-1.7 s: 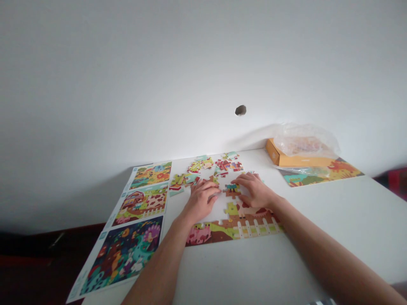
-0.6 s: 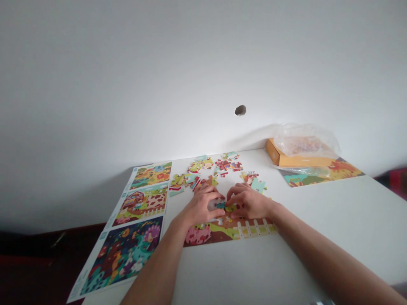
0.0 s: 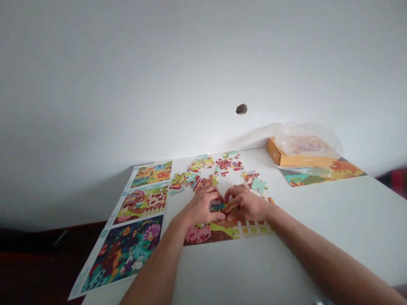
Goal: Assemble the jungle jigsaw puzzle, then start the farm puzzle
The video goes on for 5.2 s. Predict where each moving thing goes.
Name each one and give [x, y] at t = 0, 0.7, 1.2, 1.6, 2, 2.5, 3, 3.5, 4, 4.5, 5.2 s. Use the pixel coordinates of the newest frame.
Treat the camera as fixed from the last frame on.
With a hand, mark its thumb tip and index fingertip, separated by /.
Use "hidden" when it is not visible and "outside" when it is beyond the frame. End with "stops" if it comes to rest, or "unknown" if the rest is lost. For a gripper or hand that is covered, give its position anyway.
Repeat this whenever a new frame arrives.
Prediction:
teal and brown puzzle piece: [218, 209] [218, 209] [218, 209] [218, 209] [217, 206] [219, 209] [219, 208] hidden hidden hidden [227, 210]
partly assembled farm puzzle: [236, 226] [236, 226] [236, 226] [236, 226] [236, 224] [237, 223] [237, 223] [228, 230] [223, 232] [233, 233] [238, 225]
left hand: [224, 218]/[221, 205] [224, 219]/[221, 204] [225, 219]/[221, 204] [225, 218]/[221, 206] [220, 208]/[221, 203] [219, 201]/[222, 201] [220, 201]/[221, 201] [216, 198]/[216, 200] [217, 198]/[217, 200] [217, 197]/[216, 199] [206, 187]/[207, 183]
right hand: [228, 220]/[225, 215] [227, 220]/[224, 216] [238, 202]/[227, 205] [238, 204]/[228, 209] [229, 218]/[222, 214] [226, 212]/[233, 215] [225, 215]/[225, 214] [223, 228]/[216, 223] [226, 242]/[216, 232] [234, 235]/[221, 236] [248, 183]/[249, 177]

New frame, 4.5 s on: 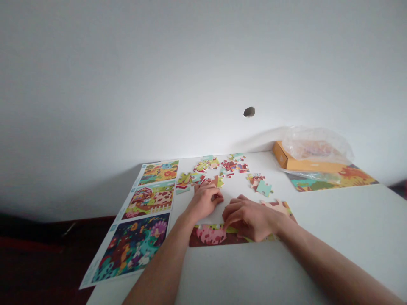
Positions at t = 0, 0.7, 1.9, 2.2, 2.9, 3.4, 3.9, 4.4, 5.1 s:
partly assembled farm puzzle: [238, 235] [242, 226] stops
red striped puzzle piece: hidden hidden hidden [214, 182] [223, 193] [224, 194] [220, 194] [216, 193] hidden
left hand: [222, 198]/[221, 200] [212, 187]/[212, 183] [217, 191]/[220, 181] [206, 185]/[204, 178] [200, 184]/[194, 175] [209, 185]/[208, 177] [222, 199]/[220, 192] [217, 197]/[215, 191] [216, 192]/[220, 183]
right hand: [239, 237]/[226, 237] [254, 186]/[254, 180] [249, 187]/[249, 169] [252, 189]/[246, 170] [237, 210]/[225, 197] [237, 209]/[226, 194] [236, 196]/[231, 188] [248, 188]/[237, 186] [237, 195]/[231, 186]

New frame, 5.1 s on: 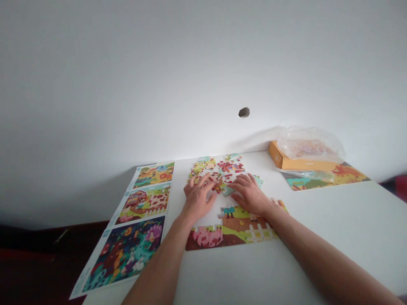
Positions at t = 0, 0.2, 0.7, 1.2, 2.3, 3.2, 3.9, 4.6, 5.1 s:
left hand: [213, 193]/[216, 184] [219, 198]/[223, 186] [211, 189]/[210, 180] [207, 186]/[201, 179] [211, 189]/[207, 175] [220, 198]/[221, 184] [218, 195]/[217, 180] [216, 191]/[211, 177] [213, 188]/[207, 177]
right hand: [233, 195]/[228, 187] [233, 194]/[227, 186] [231, 200]/[224, 192] [242, 188]/[232, 188] [242, 189]/[232, 184] [230, 194]/[228, 181] [217, 166]/[216, 164] [217, 176]/[217, 170] [221, 176]/[218, 163]

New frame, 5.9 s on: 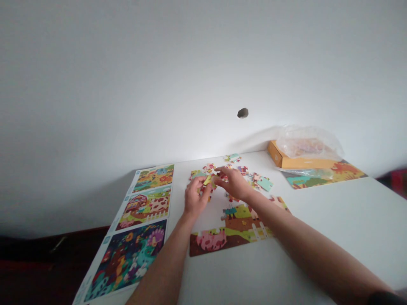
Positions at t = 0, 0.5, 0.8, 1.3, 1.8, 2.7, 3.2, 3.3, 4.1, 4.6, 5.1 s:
yellow-green puzzle piece: [209, 180] [213, 214] [214, 216] [215, 215] [214, 218] hidden hidden hidden hidden hidden hidden
mint green puzzle piece: [265, 184] [265, 184] [265, 184] [265, 184] [265, 184] [265, 184] [265, 184] [265, 184] [246, 189] [237, 191] [233, 197]
left hand: [210, 185]/[208, 179] [213, 190]/[216, 186] [212, 189]/[216, 186] [211, 187]/[215, 187] [210, 188]/[214, 188] [205, 185]/[198, 173] [222, 201]/[228, 194] [222, 200]/[227, 188] [219, 193]/[222, 189] [219, 196]/[223, 188] [224, 200]/[227, 194]
right hand: [215, 180]/[213, 171] [216, 205]/[212, 200] [216, 208]/[210, 204] [219, 208]/[212, 201] [217, 227]/[213, 207] [233, 190]/[233, 184] [241, 195]/[236, 194] [237, 196]/[232, 194] [233, 191]/[234, 183] [244, 182]/[239, 171] [246, 176]/[244, 167]

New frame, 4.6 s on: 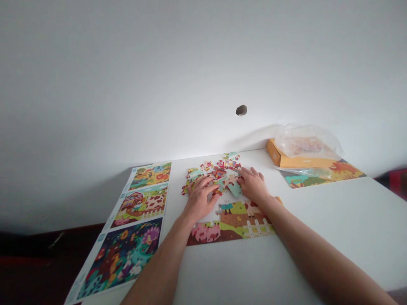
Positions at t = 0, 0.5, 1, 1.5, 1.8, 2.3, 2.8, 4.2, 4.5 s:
mint green puzzle piece: [235, 190] [230, 195] [217, 182] [216, 182] [216, 182] [216, 182] hidden hidden hidden
left hand: [216, 194]/[220, 187] [222, 198]/[224, 193] [210, 189]/[210, 185] [209, 189]/[210, 184] [209, 189]/[210, 184] [208, 187]/[207, 185] [206, 186]/[203, 179] [216, 196]/[218, 188] [217, 197]/[218, 185]
right hand: [242, 180]/[237, 170] [244, 175]/[242, 166] [243, 176]/[242, 169] [234, 182]/[240, 167] [246, 179]/[249, 164] [228, 191]/[223, 182] [224, 199]/[218, 183] [226, 195]/[219, 179] [226, 196]/[220, 177]

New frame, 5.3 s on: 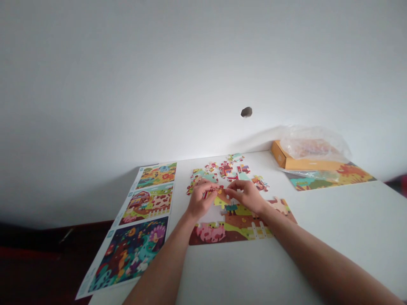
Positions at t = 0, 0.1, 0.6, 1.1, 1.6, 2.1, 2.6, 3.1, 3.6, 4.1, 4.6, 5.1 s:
green and brown puzzle piece: [221, 197] [219, 204] [216, 218] [216, 218] [216, 219] [216, 219] [216, 221] [216, 221] [217, 221] [219, 221] [215, 221] [214, 221]
left hand: [216, 191]/[220, 190] [215, 193]/[221, 191] [217, 204]/[220, 206] [216, 204]/[218, 206] [217, 204]/[218, 206] [218, 203]/[218, 206] [219, 203]/[218, 207] [221, 205]/[218, 205] [221, 207]/[218, 205] [221, 207]/[219, 205] [222, 207]/[218, 207] [222, 203]/[221, 203]
right hand: [227, 191]/[228, 195] [225, 196]/[227, 199] [227, 195]/[226, 201] [229, 194]/[227, 199] [231, 190]/[231, 196] [237, 247]/[234, 241] [241, 274]/[227, 240] [238, 273]/[224, 239] [221, 257]/[218, 245] [221, 261]/[215, 232] [224, 253]/[219, 232] [228, 230]/[221, 218]

